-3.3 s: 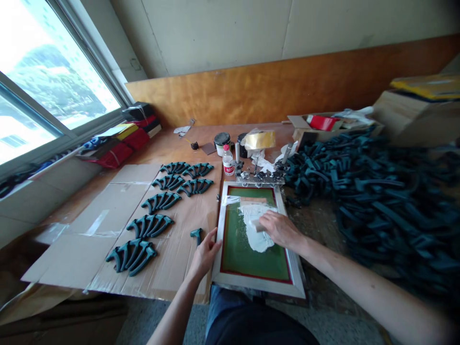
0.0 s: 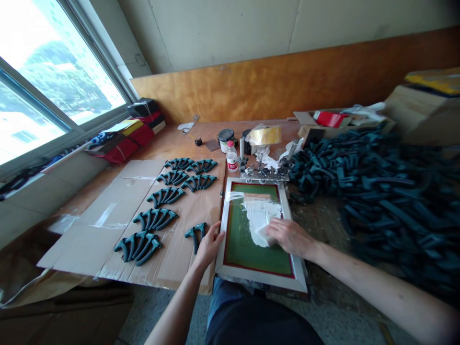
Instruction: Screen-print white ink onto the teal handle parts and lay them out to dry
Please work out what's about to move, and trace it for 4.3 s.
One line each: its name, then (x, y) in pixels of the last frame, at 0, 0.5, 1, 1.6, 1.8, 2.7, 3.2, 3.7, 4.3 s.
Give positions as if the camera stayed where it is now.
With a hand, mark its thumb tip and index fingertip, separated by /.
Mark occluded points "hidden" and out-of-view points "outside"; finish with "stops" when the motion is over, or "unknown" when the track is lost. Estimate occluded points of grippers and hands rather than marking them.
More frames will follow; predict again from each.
hinged screen-printing frame with green mesh: (258, 231) (259, 232) (272, 188) (259, 159) (259, 159) (270, 194) (258, 231) (259, 232) (273, 186)
small ink squeegee: (264, 233) (271, 227) (271, 167) (271, 167) (271, 167) (271, 167) (256, 204) (265, 236) (270, 166)
teal handle part: hidden hidden (270, 228) (228, 239) (179, 251) (184, 248) stops
left hand: (224, 231)/(221, 224) (224, 230)/(221, 224) (200, 167)/(218, 173) (226, 236)/(234, 245) (186, 243)/(188, 252) (202, 181)/(218, 189) (224, 233)/(220, 224) (223, 233)/(222, 227) (203, 175)/(217, 176)
right hand: (272, 231)/(271, 236) (271, 230)/(265, 227) (291, 203)/(289, 203) (279, 241)/(270, 238) (367, 242)/(357, 242) (277, 230)/(267, 226) (267, 210)/(265, 207) (273, 235)/(270, 239) (296, 197)/(295, 201)

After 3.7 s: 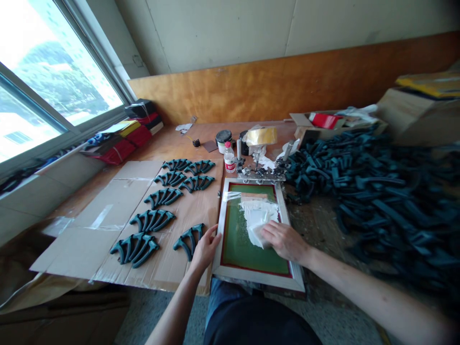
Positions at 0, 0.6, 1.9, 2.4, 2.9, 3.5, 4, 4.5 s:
hinged screen-printing frame with green mesh: (256, 232) (269, 186) (256, 159) (269, 156) (260, 231) (256, 229) (256, 231) (269, 193)
small ink squeegee: (262, 235) (266, 166) (266, 166) (266, 166) (266, 166) (262, 235) (265, 228) (266, 170)
teal handle part: hidden (268, 228) (185, 257) (180, 257) (174, 258) (174, 258) (174, 258) hidden
teal handle part: hidden hidden hidden (277, 230) hidden hidden hidden (267, 229)
left hand: (220, 233)/(219, 227) (200, 174)/(214, 177) (191, 233)/(187, 245) (194, 164)/(206, 164) (212, 219)/(216, 216) (219, 233)/(218, 225) (220, 232)/(217, 225) (202, 177)/(214, 182)
right hand: (269, 234)/(267, 238) (291, 197)/(291, 200) (337, 236)/(324, 231) (285, 232)/(274, 223) (293, 214)/(294, 213) (271, 232)/(266, 237) (265, 231)/(260, 228) unknown

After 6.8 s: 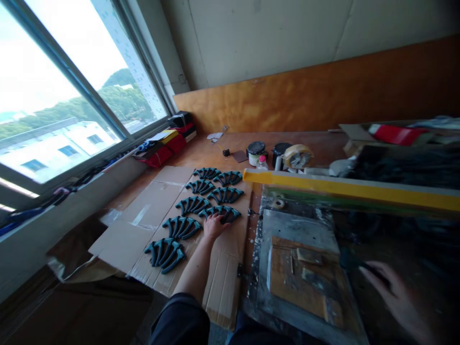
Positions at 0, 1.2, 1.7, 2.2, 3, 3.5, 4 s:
hinged screen-printing frame with green mesh: (338, 195) (295, 271) (297, 274) (319, 257) (342, 198) (342, 198) (318, 283)
small ink squeegee: hidden (309, 250) (331, 311) (341, 228) stops
teal handle part: (359, 265) hidden hidden hidden hidden (235, 265) hidden
left hand: (229, 225)/(224, 217) (255, 256)/(249, 242) (255, 256)/(250, 244) (242, 217)/(254, 220) unknown
right hand: (363, 272)/(355, 265) (312, 254)/(308, 254) (320, 284)/(311, 285) (353, 219)/(349, 214) (431, 264)/(455, 266) (358, 268)/(346, 258) (368, 259)/(353, 280)

